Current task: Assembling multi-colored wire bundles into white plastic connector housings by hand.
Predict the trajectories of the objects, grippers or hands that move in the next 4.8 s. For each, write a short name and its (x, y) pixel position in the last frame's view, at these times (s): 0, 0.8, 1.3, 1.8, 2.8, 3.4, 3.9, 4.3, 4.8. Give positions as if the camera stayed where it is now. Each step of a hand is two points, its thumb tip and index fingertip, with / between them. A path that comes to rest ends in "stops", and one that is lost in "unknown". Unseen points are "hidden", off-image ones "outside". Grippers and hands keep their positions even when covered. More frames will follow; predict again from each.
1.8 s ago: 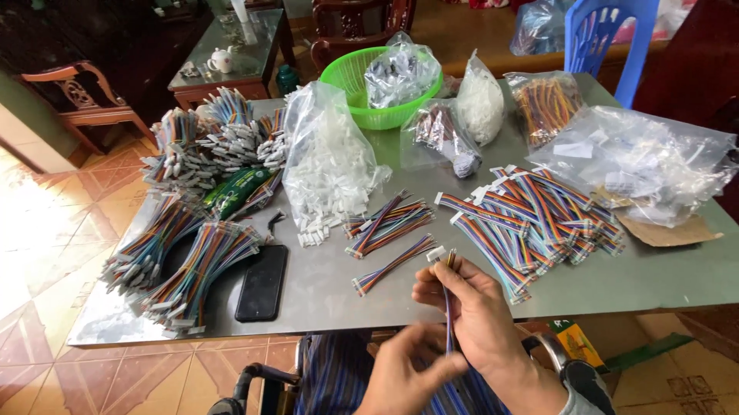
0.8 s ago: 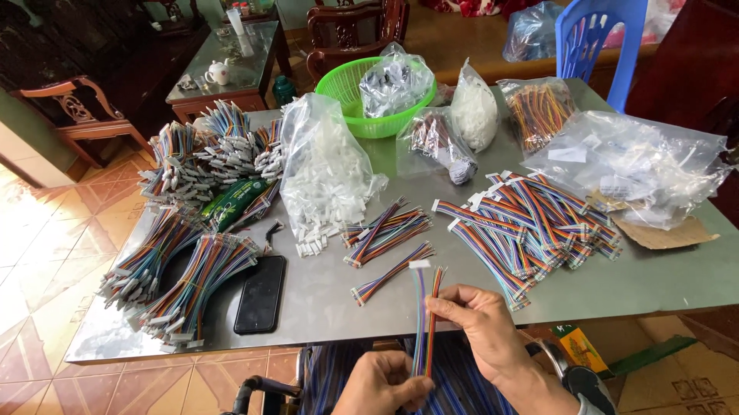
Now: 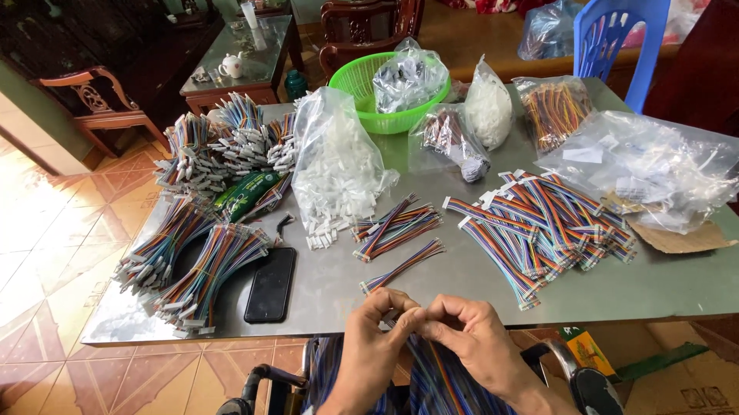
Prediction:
multi-colored ribbon cable with white connectors: (436, 357) (468, 361) (454, 365) (459, 366) (462, 365) (468, 360) (465, 363) (457, 359) (448, 357)
left hand: (423, 309)/(417, 320) (412, 315)/(419, 312) (404, 306)/(410, 302) (410, 307)/(414, 306) (418, 317)/(416, 305) (417, 315)/(417, 304) (419, 318)/(419, 310) (405, 312)/(405, 306) (397, 307)/(383, 309)
right hand: (414, 323)/(428, 338) (432, 312)/(434, 325) (427, 320)/(426, 331) (430, 318)/(430, 331) (428, 317)/(430, 334) (428, 315)/(429, 330) (427, 316)/(432, 329) (418, 328)/(415, 334) (418, 336)/(432, 344)

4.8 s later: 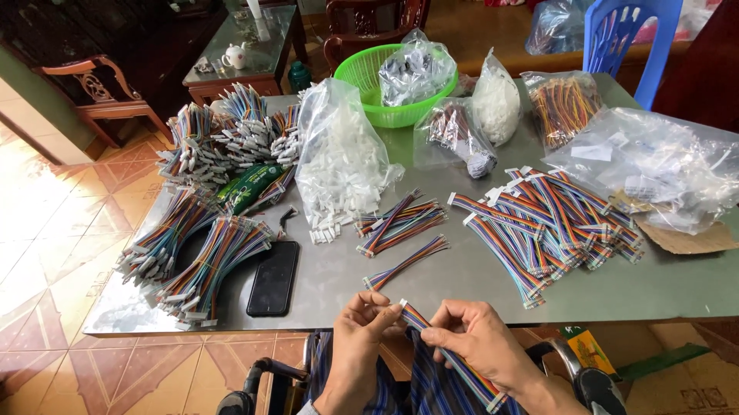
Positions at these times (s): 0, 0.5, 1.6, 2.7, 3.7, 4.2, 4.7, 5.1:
multi-colored ribbon cable with white connectors: (451, 354) (449, 347) (470, 338) (510, 263) stops
multi-colored ribbon cable with white connectors: (389, 222) (389, 222) (389, 222) (433, 247) (436, 266) (453, 276) (456, 319) (438, 347)
left hand: (401, 303)/(386, 305) (398, 297)/(382, 300) (408, 288)/(399, 290) (428, 291)/(416, 268) (429, 306)/(410, 266) (432, 321)/(416, 273) (433, 363)/(419, 313) (425, 311)/(423, 305)
right hand: (421, 332)/(435, 341) (429, 331)/(441, 331) (441, 313)/(445, 317) (429, 290)/(424, 295) (440, 300)/(433, 301) (422, 309)/(418, 311) (448, 281)/(458, 286) (419, 311)/(429, 326)

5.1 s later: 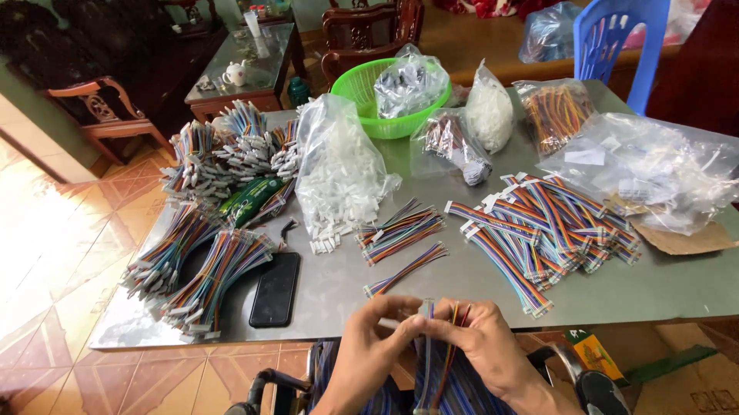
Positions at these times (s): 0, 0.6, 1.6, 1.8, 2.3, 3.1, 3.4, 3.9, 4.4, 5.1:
multi-colored ribbon cable with white connectors: (436, 355) (450, 342) (478, 336) (477, 329) (458, 332) (458, 338) (460, 340) (465, 345) (464, 344) (461, 338)
left hand: (423, 319)/(422, 313) (412, 302)/(414, 314) (369, 224)/(369, 231) (388, 263)/(398, 260) (400, 296)/(404, 292) (405, 300)/(412, 293) (408, 305)/(415, 293) (410, 311)/(415, 296) stops
right hand: (418, 320)/(428, 334) (421, 316)/(425, 330) (441, 302)/(445, 312) (445, 295)/(454, 307) (429, 308)/(429, 319) (426, 313)/(440, 329) (425, 315)/(440, 332) (428, 313)/(431, 328) (427, 315)/(432, 331) (423, 319)/(430, 334)

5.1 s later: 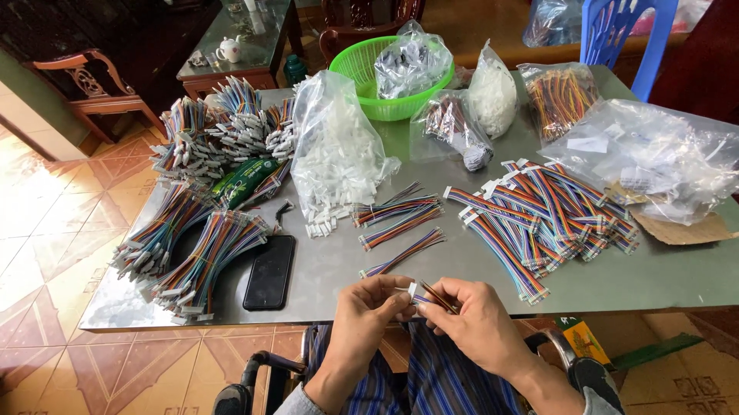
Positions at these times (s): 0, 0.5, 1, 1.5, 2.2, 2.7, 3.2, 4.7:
multi-colored ribbon cable with white connectors: (457, 323) (457, 321) (450, 320) (449, 320) (445, 324) (451, 305) (425, 276) (437, 362)
small white plastic connector housing: (413, 292) (412, 291) (414, 288) (412, 287) (415, 289) (448, 248) (410, 217) (410, 318)
left hand: (411, 292)/(413, 284) (408, 291)/(412, 284) (416, 291)/(419, 301) (408, 287)/(412, 305) (408, 288)/(412, 303) (451, 353)/(452, 356) (434, 327)/(431, 340) (418, 301)/(407, 310)
right hand: (419, 304)/(426, 319) (419, 301)/(415, 314) (419, 300)/(414, 310) (417, 305)/(415, 316) (415, 304)/(421, 320) (446, 263)/(437, 265) (420, 316)/(420, 317) (416, 320)/(441, 332)

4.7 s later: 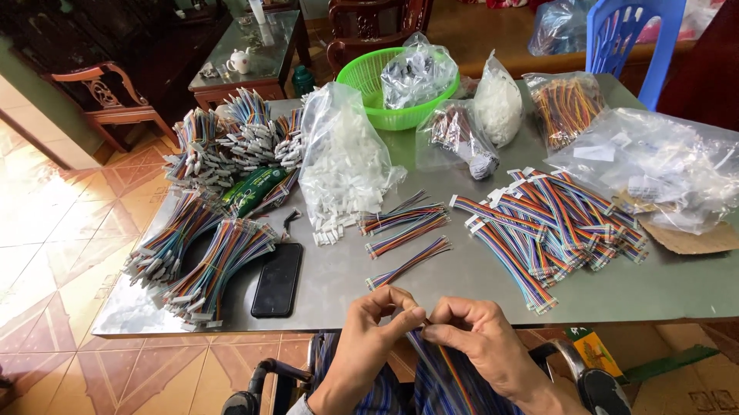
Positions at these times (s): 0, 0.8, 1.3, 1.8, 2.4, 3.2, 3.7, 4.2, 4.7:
multi-colored ribbon cable with white connectors: (443, 371) (463, 357) (457, 362) (461, 363) (467, 361) (464, 351) stops
small white plastic connector housing: (416, 326) (412, 315) (416, 310) (420, 309) (426, 307) (423, 300) stops
left hand: (424, 309)/(413, 319) (413, 311)/(418, 299) (411, 304)/(419, 298) (415, 304)/(422, 301) (427, 313)/(427, 297) (422, 307)/(424, 295) stops
right hand: (423, 329)/(447, 341) (436, 309)/(434, 322) (431, 316)/(429, 325) (434, 313)/(436, 327) (440, 314)/(442, 328) (433, 312)/(432, 320) (432, 308)/(437, 321) (431, 312)/(428, 318) (428, 311)/(426, 319)

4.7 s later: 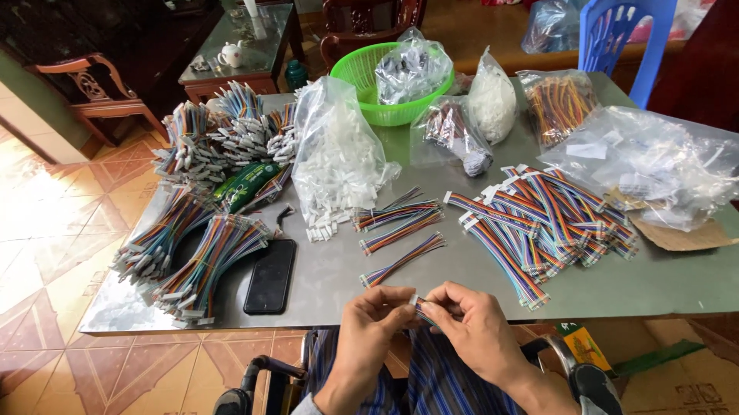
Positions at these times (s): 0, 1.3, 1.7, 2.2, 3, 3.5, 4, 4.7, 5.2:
multi-colored ribbon cable with white connectors: (458, 346) (476, 332) (491, 321) hidden hidden hidden hidden hidden hidden
multi-colored ribbon cable with one white connector: (402, 261) (402, 261) (403, 254) (423, 243) (441, 278) (426, 258) (440, 267) (451, 288) (452, 322)
small white plastic connector housing: (413, 300) (436, 280) (451, 270) hidden hidden hidden hidden hidden hidden
left hand: (413, 306)/(414, 294) (374, 285)/(379, 266) (373, 285)/(384, 280) (420, 297)/(407, 263) (425, 330)/(409, 282) (420, 309)/(391, 262) (426, 312)/(399, 261) (424, 336)/(406, 274) (430, 365)/(415, 306)
right hand: (422, 307)/(421, 315) (452, 300)/(455, 316) (468, 291)/(469, 303) (414, 297)/(409, 295) (427, 288)/(432, 295) (420, 308)/(418, 316) (419, 309)/(413, 308) (429, 303)/(431, 300) (447, 285)/(451, 287)

